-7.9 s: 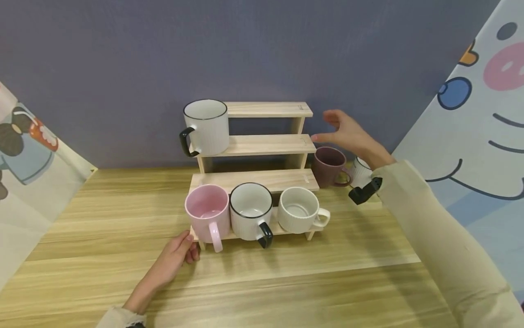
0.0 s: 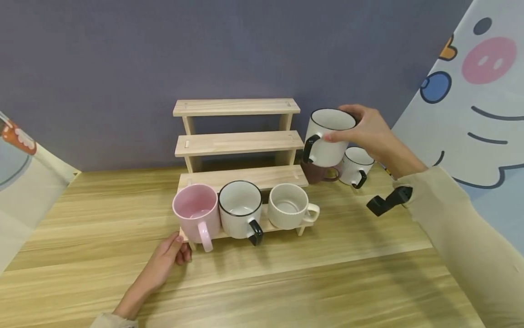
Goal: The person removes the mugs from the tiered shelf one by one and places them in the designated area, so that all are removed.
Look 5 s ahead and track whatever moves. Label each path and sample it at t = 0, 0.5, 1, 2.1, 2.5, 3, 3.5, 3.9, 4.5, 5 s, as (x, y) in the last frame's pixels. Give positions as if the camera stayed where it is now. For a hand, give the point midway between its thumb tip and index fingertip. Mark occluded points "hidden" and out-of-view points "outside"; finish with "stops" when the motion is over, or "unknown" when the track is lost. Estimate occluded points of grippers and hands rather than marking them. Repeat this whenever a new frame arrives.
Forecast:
white mug with black rim and handle: (329, 138) (335, 151) (337, 163) (332, 183) (331, 188) stops
right hand: (335, 121) (343, 136) (344, 150) (339, 174) (338, 179) (337, 184) (337, 184) (338, 184) (340, 181) (343, 176)

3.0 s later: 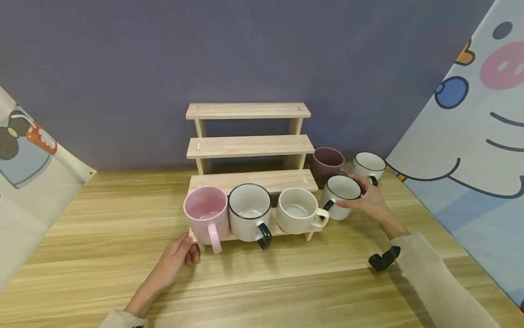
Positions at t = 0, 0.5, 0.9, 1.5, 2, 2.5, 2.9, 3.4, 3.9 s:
right hand: (347, 189) (347, 189) (348, 189) (350, 186) (354, 181) (338, 188) (323, 196) (314, 201) (306, 205)

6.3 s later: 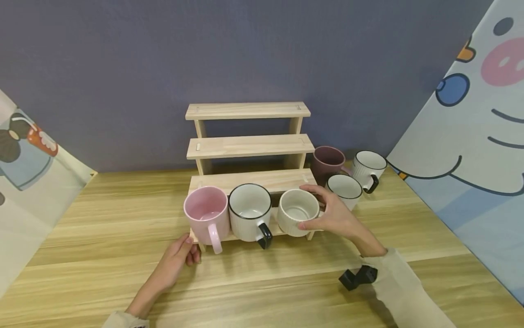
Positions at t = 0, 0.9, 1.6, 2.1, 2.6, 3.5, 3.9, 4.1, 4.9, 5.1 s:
short cream mug: (298, 212) (323, 211) (352, 211) (367, 210) (379, 209) (382, 206) (379, 205) stops
right hand: (303, 207) (329, 206) (360, 205) (375, 204) (388, 203) (393, 200) (390, 199) stops

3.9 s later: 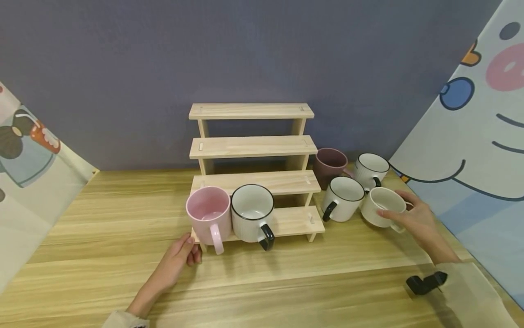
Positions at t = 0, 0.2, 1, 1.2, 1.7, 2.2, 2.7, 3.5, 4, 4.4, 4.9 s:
right hand: (393, 202) (390, 202) (389, 202) (389, 203) (391, 202) (394, 198) (380, 196) (353, 195) (334, 196) (321, 194) (301, 194)

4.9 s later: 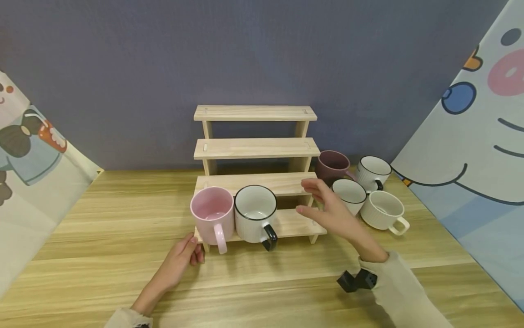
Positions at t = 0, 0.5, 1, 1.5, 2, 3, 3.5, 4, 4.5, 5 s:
white mug with black rim and handle: (255, 214) (255, 214) (255, 214) (255, 214) (256, 214) (267, 219) (279, 223) (289, 225) (304, 228) (318, 231)
right hand: (304, 195) (286, 198) (269, 202) (261, 203) (255, 204) (267, 209) (278, 213) (290, 215) (306, 218) (320, 220)

